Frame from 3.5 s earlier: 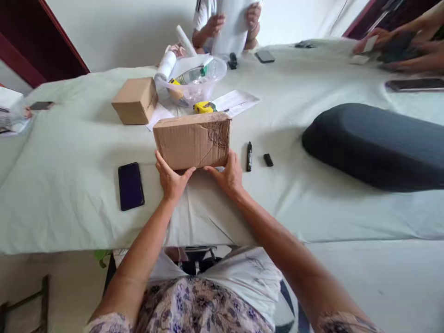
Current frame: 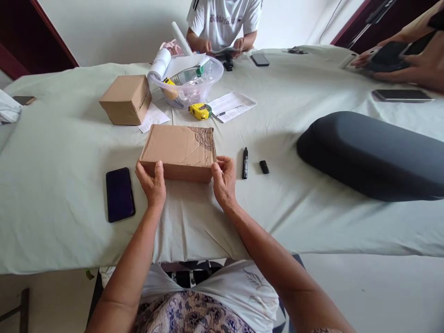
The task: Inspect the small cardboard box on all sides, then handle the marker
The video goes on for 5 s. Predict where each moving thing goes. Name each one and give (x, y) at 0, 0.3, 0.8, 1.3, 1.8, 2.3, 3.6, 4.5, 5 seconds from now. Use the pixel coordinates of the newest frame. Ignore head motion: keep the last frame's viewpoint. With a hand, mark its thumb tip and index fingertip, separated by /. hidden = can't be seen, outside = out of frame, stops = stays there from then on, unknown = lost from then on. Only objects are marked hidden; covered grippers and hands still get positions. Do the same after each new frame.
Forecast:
small cardboard box with black scribbles: (178, 153) (175, 153) (193, 148) (193, 150) (188, 149) (183, 146) (187, 147) (185, 152) (186, 149)
left hand: (158, 161)/(143, 157) (163, 162)/(151, 150) (191, 182)/(184, 161) (190, 179)/(183, 161) (185, 177)/(176, 159) (171, 173)/(165, 157) (190, 179)/(155, 156) (174, 185)/(161, 159) (150, 176)/(159, 162)
right hand: (215, 162)/(215, 159) (198, 176)/(201, 163) (191, 179)/(194, 177) (218, 158)/(227, 153) (217, 161)/(219, 162) (207, 168)/(209, 166) (194, 175)/(212, 162) (219, 185)/(216, 165) (221, 169)/(222, 161)

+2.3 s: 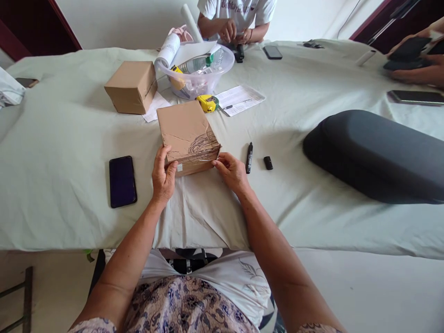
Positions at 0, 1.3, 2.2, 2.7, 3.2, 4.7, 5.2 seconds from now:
small cardboard box with black scribbles: (188, 137) (192, 138) (190, 142) (192, 139) (199, 137) (192, 140) (191, 140)
left hand: (176, 162)/(170, 147) (193, 170)/(160, 145) (179, 174)/(166, 149) (154, 164)/(164, 151) (150, 157)/(157, 146) (165, 160)/(156, 154) (194, 167)/(152, 151)
right hand: (211, 160)/(213, 159) (198, 167)/(216, 155) (224, 176)/(221, 156) (226, 161)/(227, 153) (253, 147)/(243, 138) (230, 152)/(229, 143) (196, 166)/(230, 140)

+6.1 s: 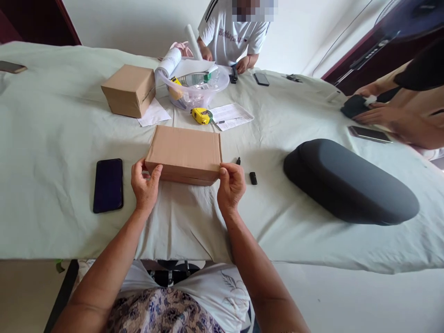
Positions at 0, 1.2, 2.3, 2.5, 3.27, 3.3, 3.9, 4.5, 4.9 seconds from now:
small cardboard box with black scribbles: (185, 155) (180, 153) (193, 151) (191, 153) (184, 152) (184, 152) (185, 149) (189, 143) (178, 144)
left hand: (159, 165)/(149, 160) (162, 167)/(138, 154) (180, 179)/(177, 162) (188, 181)/(169, 164) (170, 173)/(161, 156) (170, 172)/(161, 156) (169, 178)/(162, 154) (167, 172)/(161, 154) (153, 173)/(156, 157)
right hand: (223, 168)/(219, 167) (211, 170)/(212, 171) (212, 170)/(224, 161) (201, 176)/(217, 171) (206, 175)/(209, 164) (205, 176)/(209, 163) (203, 182)/(202, 163) (199, 180)/(203, 173) (189, 187)/(195, 186)

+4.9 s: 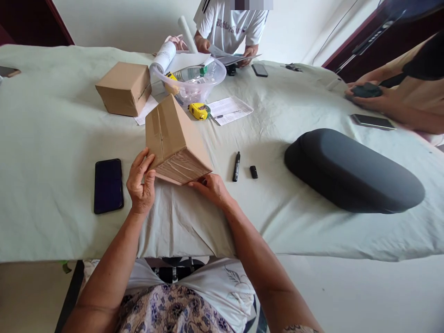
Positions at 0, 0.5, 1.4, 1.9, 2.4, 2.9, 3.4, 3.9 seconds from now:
small cardboard box with black scribbles: (176, 142) (189, 154) (192, 153) (189, 137) (175, 147) (186, 151) (192, 156) (181, 152)
left hand: (152, 172)/(154, 155) (171, 181)/(169, 167) (175, 185)/(174, 169) (173, 185)/(168, 160) (178, 181)/(179, 166) (184, 184)/(188, 172) (179, 188)/(187, 181) (153, 175)/(158, 164)
right hand: (189, 184)/(195, 183) (233, 172)/(230, 153) (220, 177)/(214, 164) (214, 173)/(221, 154) (182, 181)/(188, 185) (183, 186)/(198, 185) (225, 155)/(233, 161) (219, 158)/(219, 167)

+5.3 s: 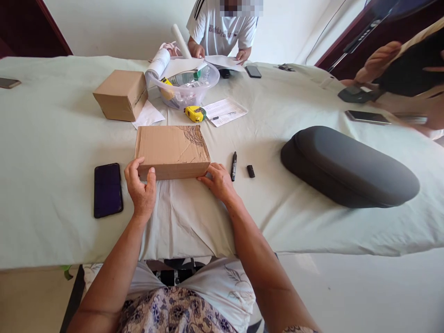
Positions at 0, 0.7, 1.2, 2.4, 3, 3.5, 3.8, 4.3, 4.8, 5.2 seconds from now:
small cardboard box with black scribbles: (172, 152) (178, 151) (177, 150) (166, 151) (176, 146) (180, 151) (182, 154) (175, 152) stops
left hand: (151, 170)/(143, 160) (161, 171)/(147, 163) (174, 176)/(136, 156) (154, 168)/(133, 156) (176, 177)/(168, 158) (184, 183)/(170, 167) (178, 181)/(168, 165) (162, 174)/(156, 159) stops
right hand: (198, 178)/(200, 176) (200, 172)/(207, 175) (189, 173)/(210, 158) (181, 184)/(186, 185) (211, 163)/(227, 142) (186, 177)/(213, 155) (198, 168)/(211, 156) (197, 171)/(200, 160) (189, 184)/(193, 167) (187, 181)/(191, 173)

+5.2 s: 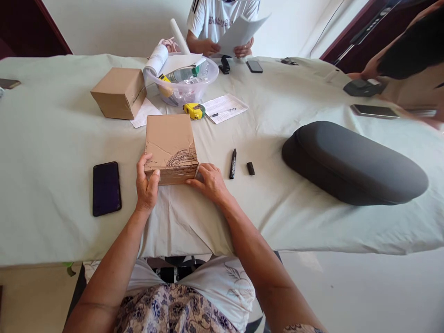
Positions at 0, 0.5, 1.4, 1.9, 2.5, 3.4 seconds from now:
black marker pen: (233, 164) (233, 161) (229, 174) (219, 169) (235, 162) (229, 163)
left hand: (157, 170)/(151, 155) (158, 170)/(152, 156) (162, 171)/(157, 157) (165, 171)/(160, 158) (165, 171)/(159, 157) (135, 165)/(127, 156)
right hand: (185, 179)/(189, 171) (225, 162)/(230, 155) (232, 178)/(222, 166) (212, 169)/(212, 163) (233, 162)/(228, 153) (208, 168)/(213, 159)

